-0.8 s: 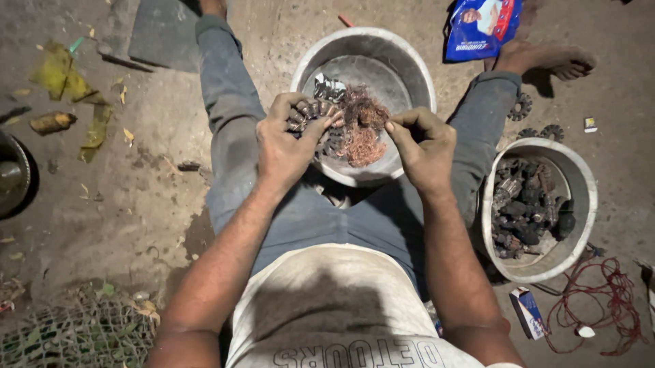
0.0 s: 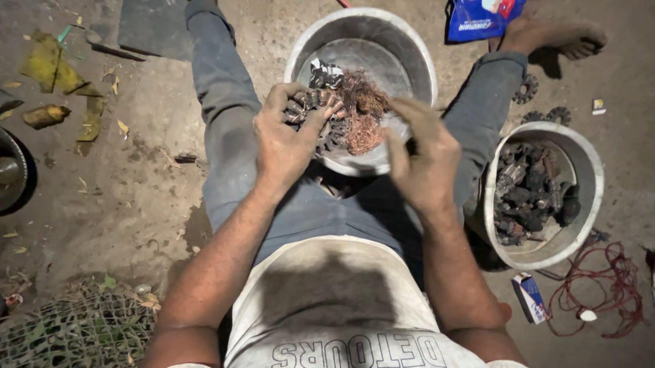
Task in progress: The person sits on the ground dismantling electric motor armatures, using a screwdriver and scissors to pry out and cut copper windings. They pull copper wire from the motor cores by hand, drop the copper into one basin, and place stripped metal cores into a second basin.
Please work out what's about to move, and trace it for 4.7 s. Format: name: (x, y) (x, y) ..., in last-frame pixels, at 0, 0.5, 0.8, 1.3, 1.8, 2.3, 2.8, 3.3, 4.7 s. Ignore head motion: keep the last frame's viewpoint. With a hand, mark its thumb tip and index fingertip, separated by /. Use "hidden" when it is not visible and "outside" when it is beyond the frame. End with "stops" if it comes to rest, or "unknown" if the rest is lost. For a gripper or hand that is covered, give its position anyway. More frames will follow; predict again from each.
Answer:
round motor stator with copper windings: (316, 116) (332, 122) (317, 114) (318, 122) (319, 127) (187, 115) hidden hidden hidden
left hand: (325, 109)/(306, 90) (343, 121)/(326, 97) (323, 104)/(306, 89) (325, 111)/(306, 95) (324, 119)/(312, 103) (185, 102)/(169, 97) (238, 188)/(233, 183) (224, 178)/(225, 176) (359, 173)/(368, 182)
right hand: (389, 132)/(397, 111) (377, 128)/(376, 125) (375, 138)/(376, 138) (353, 146)/(350, 119) (390, 122)/(384, 118) (450, 147)/(449, 140) (423, 147)/(427, 127) (423, 140)/(434, 144) (336, 157)/(328, 139)

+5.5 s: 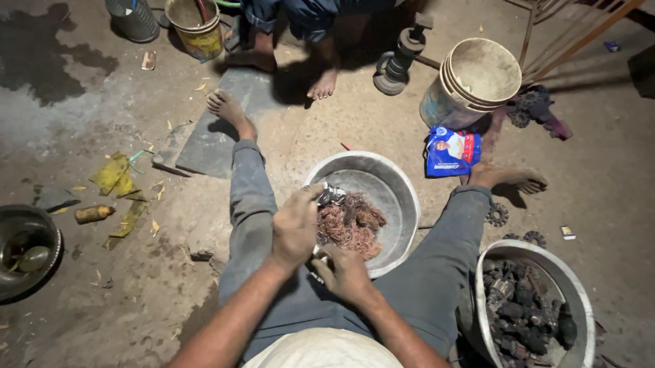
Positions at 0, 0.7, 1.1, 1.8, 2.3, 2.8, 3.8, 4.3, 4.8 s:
left hand: (317, 208)/(325, 197) (314, 211)/(310, 202) (323, 214)/(332, 210) (339, 280)/(347, 281) (343, 274)/(350, 282) (345, 231)/(355, 222) (361, 248)/(373, 248) (353, 250)/(366, 257) (366, 259)/(371, 261)
right hand: (319, 262)/(323, 256) (350, 242)/(347, 235) (322, 259)/(319, 250) (364, 239)/(360, 233) (360, 244)/(351, 243) (352, 256)/(350, 236) (391, 240)/(371, 238) (350, 265)/(348, 250) (353, 267)/(355, 248)

